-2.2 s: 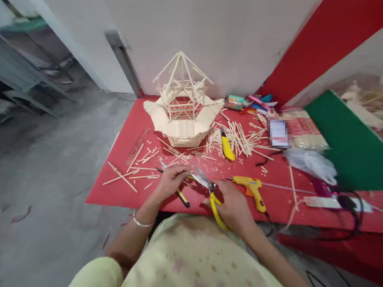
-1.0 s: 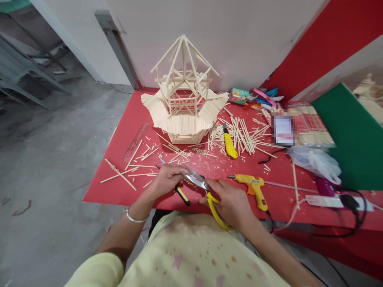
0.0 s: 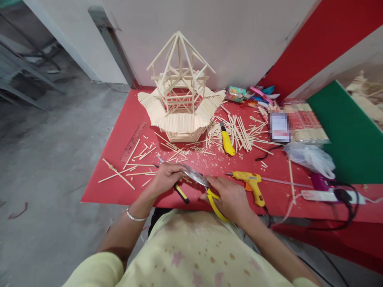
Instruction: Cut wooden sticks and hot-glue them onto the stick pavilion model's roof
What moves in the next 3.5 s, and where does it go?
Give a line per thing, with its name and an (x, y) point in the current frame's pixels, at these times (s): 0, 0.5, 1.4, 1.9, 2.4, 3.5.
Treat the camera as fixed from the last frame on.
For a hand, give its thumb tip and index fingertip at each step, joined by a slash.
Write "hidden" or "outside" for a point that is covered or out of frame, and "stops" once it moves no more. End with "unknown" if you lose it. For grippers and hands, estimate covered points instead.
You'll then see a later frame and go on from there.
short wooden stick: (184, 169) (187, 161) (175, 100) (172, 85) (170, 82) (171, 80)
left hand: (187, 172)/(189, 176) (189, 162)/(187, 162) (181, 100)/(172, 100) (170, 85)/(161, 68) (168, 83)/(161, 71) (166, 78)/(164, 71)
right hand: (205, 192)/(206, 179) (214, 190)/(219, 186) (180, 95)/(177, 102) (180, 79)/(180, 88) (180, 75)/(179, 84) (181, 75)/(178, 84)

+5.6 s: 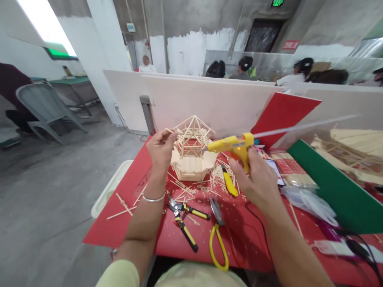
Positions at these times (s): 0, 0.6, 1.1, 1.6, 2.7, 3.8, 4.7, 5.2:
yellow hot glue gun: hidden (201, 124) (198, 122) (197, 122) (196, 122) (196, 122) (209, 122) (213, 122)
short wooden stick: (173, 132) (177, 132) (178, 131) (178, 132) (178, 131) (178, 131) (178, 132) (181, 133)

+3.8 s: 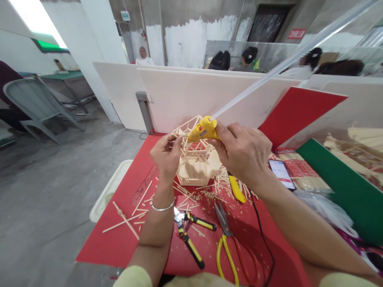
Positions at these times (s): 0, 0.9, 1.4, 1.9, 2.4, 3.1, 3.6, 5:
yellow hot glue gun: (205, 129) (223, 128) (225, 129) (224, 128) (221, 127) (235, 139) (242, 143) (252, 143)
short wooden stick: (181, 136) (180, 137) (185, 139) (189, 139) (185, 137) (187, 148) (189, 152) (202, 156)
left hand: (181, 137)/(179, 137) (183, 138)/(181, 137) (188, 139)/(184, 138) (190, 140)/(186, 138) (182, 136)/(178, 138) (180, 148)/(180, 153) (183, 152)/(184, 156) (202, 161)/(204, 159)
right hand: (212, 139)/(215, 123) (231, 137)/(235, 123) (233, 137)/(236, 123) (234, 136)/(238, 122) (223, 137)/(233, 123) (232, 152)/(240, 143) (241, 157)/(249, 148) (250, 159)/(261, 148)

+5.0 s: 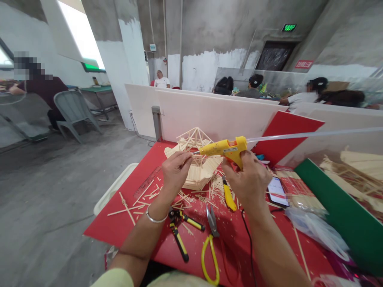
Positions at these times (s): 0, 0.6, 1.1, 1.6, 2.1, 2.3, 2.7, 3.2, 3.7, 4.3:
yellow hot glue gun: (229, 148) (241, 159) (245, 222) (242, 225) stops
short wooden stick: (193, 154) (197, 160) (200, 165) (204, 163) (195, 153) (190, 147) stops
left hand: (192, 158)/(194, 157) (192, 160)/(194, 161) (200, 169)/(203, 167) (199, 163)/(207, 154) (188, 151)/(187, 140) (178, 143)/(175, 146) (183, 145)/(181, 144) (188, 151)/(187, 145) stops
right hand: (226, 159)/(235, 152) (237, 172)/(251, 166) (247, 236)/(248, 233) (204, 165)/(203, 163) (205, 153)/(201, 157) (202, 150)/(198, 156) (199, 148)/(194, 154) (199, 147)/(195, 152) stops

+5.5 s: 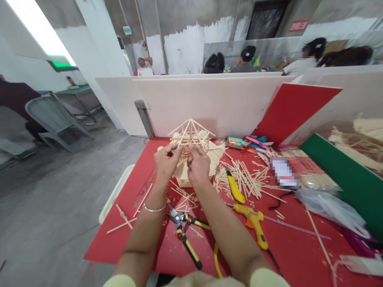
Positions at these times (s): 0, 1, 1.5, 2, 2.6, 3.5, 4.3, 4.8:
left hand: (182, 147)/(181, 145) (182, 147)/(181, 146) (181, 149)/(177, 146) (178, 167)/(177, 175) (155, 158)/(158, 154) (173, 158)/(178, 155) (180, 182)/(181, 181) (185, 203)/(187, 202)
right hand: (192, 142)/(190, 148) (191, 143)/(189, 149) (192, 148)/(191, 154) (190, 195)/(185, 201) (206, 204)/(200, 194) (201, 164)/(203, 154) (232, 176)/(228, 168) (210, 214)/(205, 209)

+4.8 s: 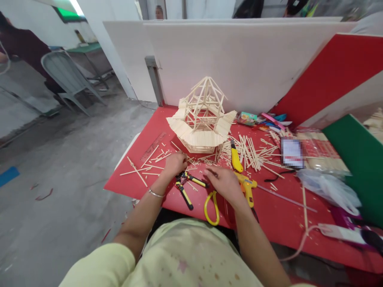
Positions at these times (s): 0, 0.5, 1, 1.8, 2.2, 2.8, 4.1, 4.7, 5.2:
short wooden stick: (189, 162) (201, 127) (201, 109) (201, 106) (201, 105) (203, 103) (205, 102) (205, 102) (212, 102)
left hand: (187, 163)/(188, 162) (198, 129)/(199, 130) (194, 109)/(192, 107) (191, 108)/(194, 105) (193, 107)/(195, 106) (194, 108)/(194, 100) (202, 101)/(199, 98) (198, 97)/(199, 94) (207, 102)/(208, 109)
right hand: (207, 171)/(204, 168) (203, 127)/(202, 131) (209, 105)/(209, 111) (208, 102)/(210, 110) (208, 103)/(210, 110) (215, 103)/(213, 110) (215, 103)/(211, 110) stops

